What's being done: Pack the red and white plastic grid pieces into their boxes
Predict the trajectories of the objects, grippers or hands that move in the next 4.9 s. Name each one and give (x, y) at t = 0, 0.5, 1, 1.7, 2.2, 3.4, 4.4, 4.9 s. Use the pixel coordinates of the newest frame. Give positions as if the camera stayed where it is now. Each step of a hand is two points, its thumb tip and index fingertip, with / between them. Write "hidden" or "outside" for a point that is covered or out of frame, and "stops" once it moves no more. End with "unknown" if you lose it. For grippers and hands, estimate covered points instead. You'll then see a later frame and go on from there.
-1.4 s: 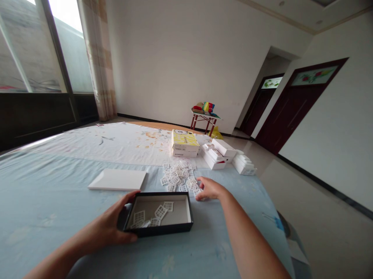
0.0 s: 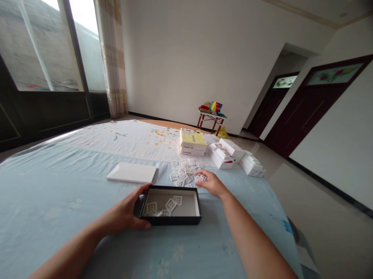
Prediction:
bunch of white plastic grids: (200, 178) (181, 204) hidden hidden hidden hidden hidden hidden
bunch of white plastic grids: hidden hidden hidden (187, 178) (187, 179) (190, 179) (186, 175) (180, 187)
left hand: (147, 223)/(151, 185) (148, 224)/(151, 185) (146, 226)/(152, 185) (142, 231)/(150, 188) (144, 233)/(149, 188) (144, 222)/(148, 186) stops
right hand: (196, 183)/(195, 176) (184, 184)/(184, 171) (173, 177)/(177, 162) (182, 184)/(183, 176) (184, 185)/(185, 179) (189, 190)/(189, 176) (189, 174)/(185, 172) (189, 177)/(183, 171)

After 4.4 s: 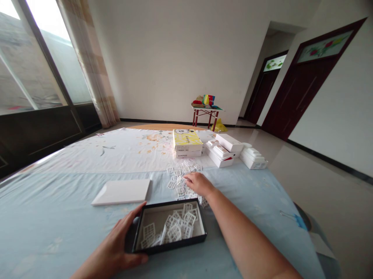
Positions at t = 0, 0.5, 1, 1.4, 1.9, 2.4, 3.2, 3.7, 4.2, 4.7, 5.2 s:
black rectangular box: (169, 226) (171, 226) (170, 226) (170, 225) (171, 225) (171, 225) (168, 216) stops
bunch of white plastic grids: (184, 183) (175, 206) hidden hidden hidden hidden hidden hidden hidden hidden hidden
white plastic grid piece: hidden hidden hidden hidden hidden hidden (204, 210) (204, 209) (196, 184) hidden hidden
bunch of white plastic grids: hidden hidden hidden hidden (214, 234) (214, 234) (214, 234) (214, 234) (214, 234) (216, 222) (209, 212)
left hand: (140, 251)/(141, 205) (141, 253)/(142, 206) (140, 254)/(142, 206) (141, 254)/(142, 205) (142, 252)/(143, 204) (143, 253)/(143, 204) (144, 239)/(139, 199) stops
right hand: (187, 181)/(183, 179) (183, 192)/(176, 185) (199, 200)/(199, 187) (200, 203)/(201, 193) (201, 191)/(204, 186) (193, 194)/(192, 184) (205, 222)/(203, 208) (206, 221)/(206, 214) (194, 189)/(193, 180) (222, 236)/(216, 213) (212, 222)/(211, 210)

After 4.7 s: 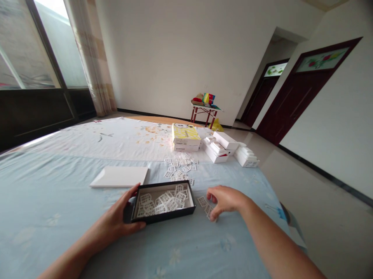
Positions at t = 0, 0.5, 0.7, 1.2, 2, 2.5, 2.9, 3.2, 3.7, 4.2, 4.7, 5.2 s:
bunch of white plastic grids: (208, 208) (203, 199) (203, 199) (191, 173) hidden hidden hidden hidden hidden hidden hidden hidden
bunch of white plastic grids: hidden hidden hidden hidden hidden hidden (190, 174) (190, 173) (192, 173) (164, 188) hidden hidden
bunch of white plastic grids: hidden hidden hidden hidden hidden hidden hidden hidden hidden hidden (175, 159) (176, 175)
left hand: (141, 219)/(138, 185) (140, 219)/(138, 185) (140, 220)/(138, 185) (139, 221)/(138, 185) (137, 224)/(136, 187) (138, 221)/(137, 186) (137, 227)/(138, 187) (138, 225)/(137, 186) (139, 222)/(137, 186) (139, 223)/(138, 186) (138, 226)/(137, 187) (134, 228)/(136, 189)
right hand: (212, 221)/(209, 202) (204, 209)/(204, 199) (204, 209)/(203, 200) (188, 183)/(191, 175) (180, 167)/(180, 160) (191, 174)/(192, 166) (188, 177)/(190, 170) (187, 179)/(189, 170) (188, 175)/(189, 172) (169, 183)/(168, 176) (170, 161)/(172, 154) (174, 183)/(171, 174)

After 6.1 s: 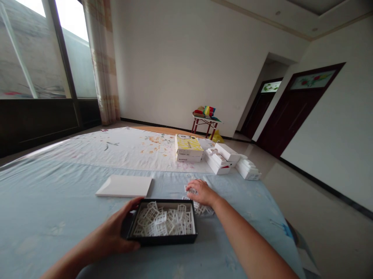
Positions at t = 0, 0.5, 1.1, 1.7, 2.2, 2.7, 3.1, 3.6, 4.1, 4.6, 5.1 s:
black rectangular box: (163, 222) (158, 217) (156, 212) (161, 217) (163, 219) stops
bunch of white plastic grids: (192, 191) (196, 195) (193, 191) (193, 189) (198, 187) (174, 201) hidden hidden hidden hidden hidden
bunch of white plastic grids: hidden hidden hidden hidden hidden hidden (196, 184) (194, 190) (200, 185) (200, 195) (202, 179)
left hand: (135, 241)/(139, 198) (132, 231)/(133, 195) (133, 227)/(133, 195) (135, 235)/(138, 198) (136, 236)/(139, 198) (140, 238)/(142, 198) (138, 240)/(142, 198) (138, 238)/(141, 198) stops
right hand: (187, 196)/(186, 190) (196, 211)/(194, 182) (189, 201)/(191, 179) (191, 193)/(191, 185) (199, 190)/(196, 188) (172, 214)/(169, 194) (192, 183)/(191, 177) (190, 194)/(189, 186) (198, 188)/(197, 184) (200, 202)/(197, 196) (197, 181)/(199, 179)

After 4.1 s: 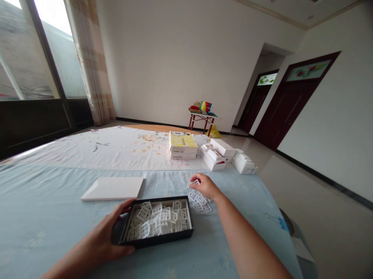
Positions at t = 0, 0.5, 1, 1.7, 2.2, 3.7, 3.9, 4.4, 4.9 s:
bunch of white plastic grids: (194, 184) (194, 194) (194, 178) hidden hidden hidden hidden hidden hidden
bunch of white plastic grids: (200, 204) (200, 204) (200, 204) (203, 201) (198, 201) (202, 195) (195, 184) hidden hidden
white plastic grid piece: hidden hidden hidden hidden hidden (209, 216) (209, 216) (209, 216) (207, 207)
right hand: (191, 187)/(191, 183) (193, 201)/(191, 195) (189, 181)/(192, 178) (201, 210)/(204, 194) (196, 215)/(193, 197) (202, 199)/(199, 192) (192, 188)/(191, 180) (193, 193)/(191, 187) (205, 215)/(206, 208)

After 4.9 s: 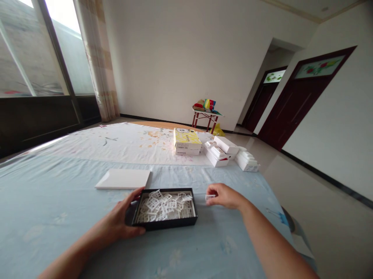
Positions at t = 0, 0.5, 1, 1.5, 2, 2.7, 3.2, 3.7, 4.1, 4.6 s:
flat white box lid: (124, 179) (124, 179) (124, 179) (124, 179) (126, 179) (132, 172) (140, 175) (148, 180) (156, 185) (170, 201)
white plastic grid piece: (210, 198) (156, 194) hidden hidden hidden hidden hidden hidden hidden hidden
left hand: (140, 226)/(141, 189) (140, 229)/(141, 190) (140, 231)/(141, 189) (116, 179)/(113, 166) (117, 190)/(126, 170) (133, 185)/(126, 165) (140, 192)/(134, 168) (144, 198)/(140, 169) (152, 203)/(149, 173) (166, 221)/(170, 187)
right hand: (207, 205)/(209, 200) (164, 198)/(160, 195) (179, 180)/(175, 180) (195, 180)/(193, 179) (195, 180)/(192, 179) (163, 211)/(150, 202) (172, 209)/(169, 211) (180, 203)/(172, 203) (180, 190)/(176, 189) (192, 176)/(189, 174)

